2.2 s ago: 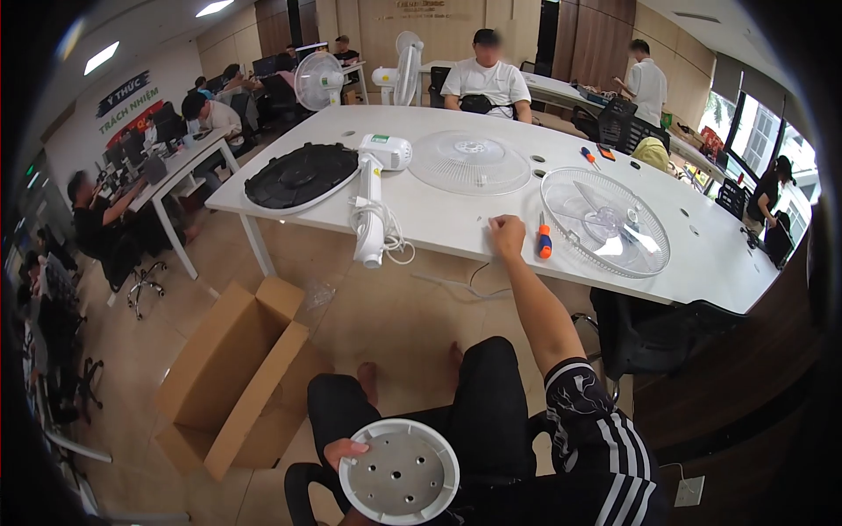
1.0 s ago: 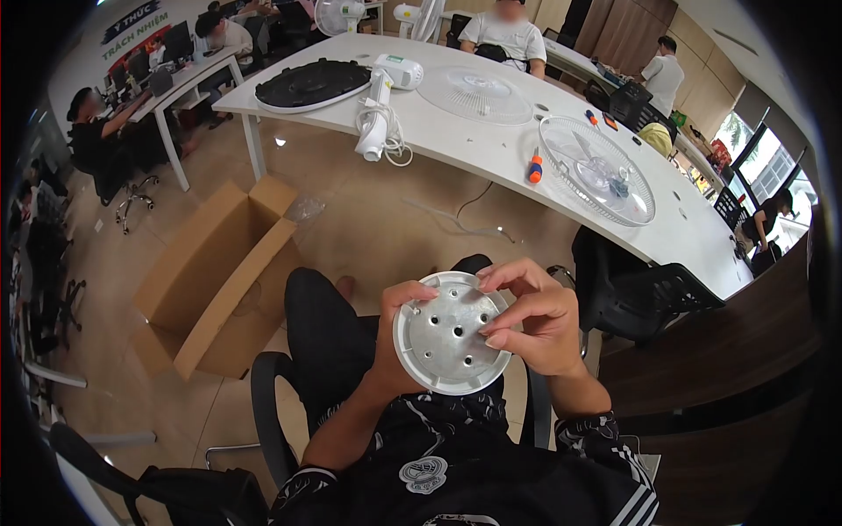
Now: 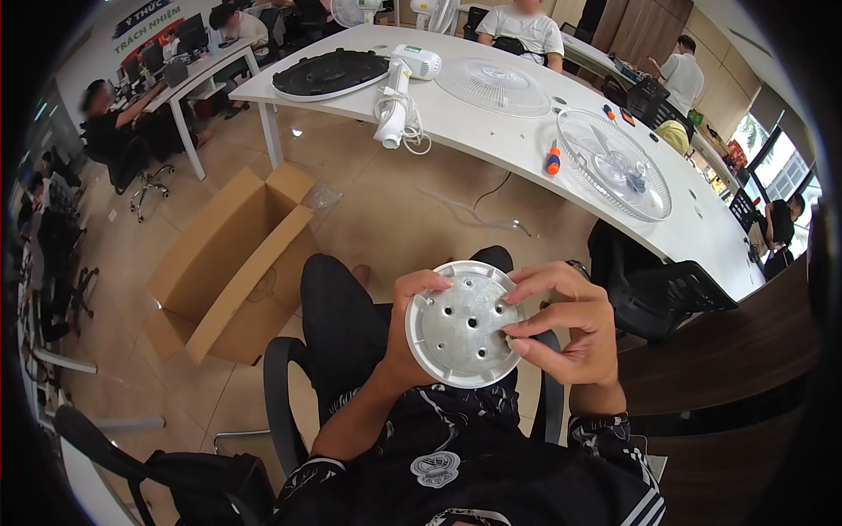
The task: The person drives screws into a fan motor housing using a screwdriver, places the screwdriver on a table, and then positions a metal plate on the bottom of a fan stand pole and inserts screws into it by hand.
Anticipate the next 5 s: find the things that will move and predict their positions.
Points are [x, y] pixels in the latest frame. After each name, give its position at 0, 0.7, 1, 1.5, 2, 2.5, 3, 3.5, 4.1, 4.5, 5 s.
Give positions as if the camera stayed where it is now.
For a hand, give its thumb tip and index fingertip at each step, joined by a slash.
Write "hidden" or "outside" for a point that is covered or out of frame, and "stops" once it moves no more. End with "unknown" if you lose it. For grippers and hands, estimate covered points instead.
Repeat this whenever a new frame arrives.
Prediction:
white fan stand pole with round metal plate: [467, 323] [470, 324] [468, 322] [465, 314] [467, 315] [469, 319] [460, 314] [464, 285] [404, 216] [411, 219] [467, 300]
small silver screw: [504, 335] [511, 338] [511, 332] [504, 325] [508, 325] [507, 333] [502, 326] [470, 273] [435, 219] [445, 209] [506, 305]
small silver screw: [492, 133] [492, 133] [492, 133] [492, 133] [492, 133] [492, 133] [492, 133] [492, 133] [484, 120] [477, 111] [459, 249]
left hand: [488, 375]/[441, 285] [490, 377]/[442, 288] [484, 376]/[435, 283] [482, 359]/[424, 276] [496, 368]/[440, 275] [500, 368]/[441, 280] [479, 364]/[421, 275] [482, 300]/[427, 255] [428, 228]/[375, 197] [451, 257]/[375, 192] [503, 328]/[431, 238]
right hand: [504, 350]/[518, 339] [509, 353]/[516, 333] [509, 343]/[511, 328] [504, 349]/[499, 309] [488, 359]/[491, 269] [484, 364]/[480, 272] [521, 339]/[513, 313] [498, 304]/[515, 292] [490, 132]/[496, 128] [478, 116]/[483, 120] [462, 257]/[458, 250]

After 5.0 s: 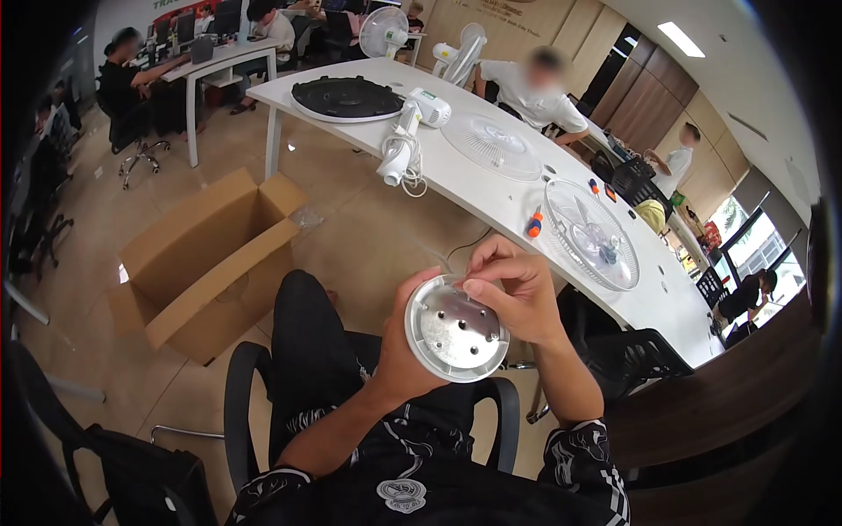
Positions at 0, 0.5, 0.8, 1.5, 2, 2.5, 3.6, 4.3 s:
small silver screw: [459, 283] [457, 292] [464, 282] [476, 297] [469, 294] [468, 299] [470, 295] [472, 293]
left hand: [483, 359]/[436, 269] [481, 370]/[445, 279] [480, 368]/[445, 277] [481, 377]/[450, 284] [481, 380]/[448, 282] stops
right hand: [461, 290]/[458, 284] [456, 311]/[455, 294] [459, 300]/[472, 291] [474, 312]/[475, 297] [470, 313]/[463, 297] [472, 309]/[469, 294] [468, 317]/[475, 302] [467, 313]/[468, 296]

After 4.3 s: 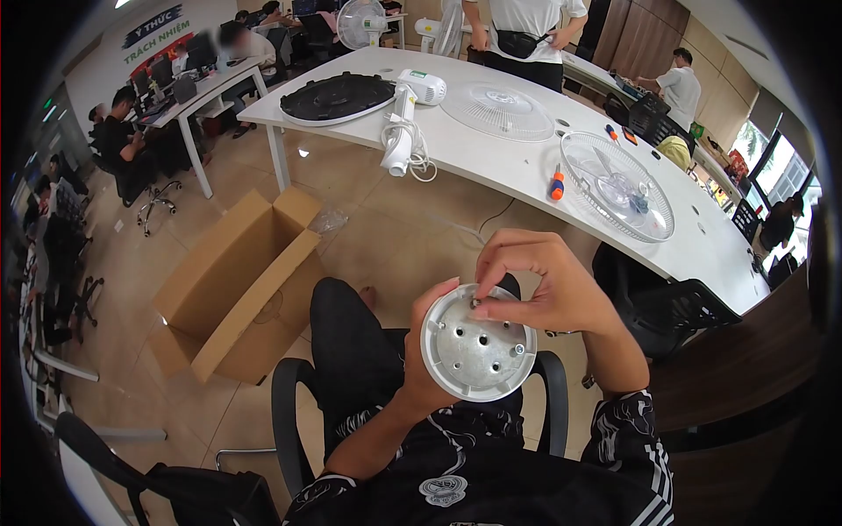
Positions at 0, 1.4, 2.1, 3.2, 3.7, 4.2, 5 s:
white fan stand pole with round metal plate: [478, 342] hidden [460, 310] [476, 339] [486, 333] [485, 339] [479, 334]
small silver screw: [474, 302] hidden [452, 272] [472, 301] hidden hidden hidden
small silver screw: hidden hidden [473, 337] [456, 360] [475, 355] [470, 364] [461, 357]
right hand: [479, 316]/[477, 298] [524, 158]/[529, 159] [481, 341]/[478, 329] [468, 379]/[470, 358] [487, 370]/[485, 352] [482, 377]/[477, 361] [469, 372]/[472, 352]

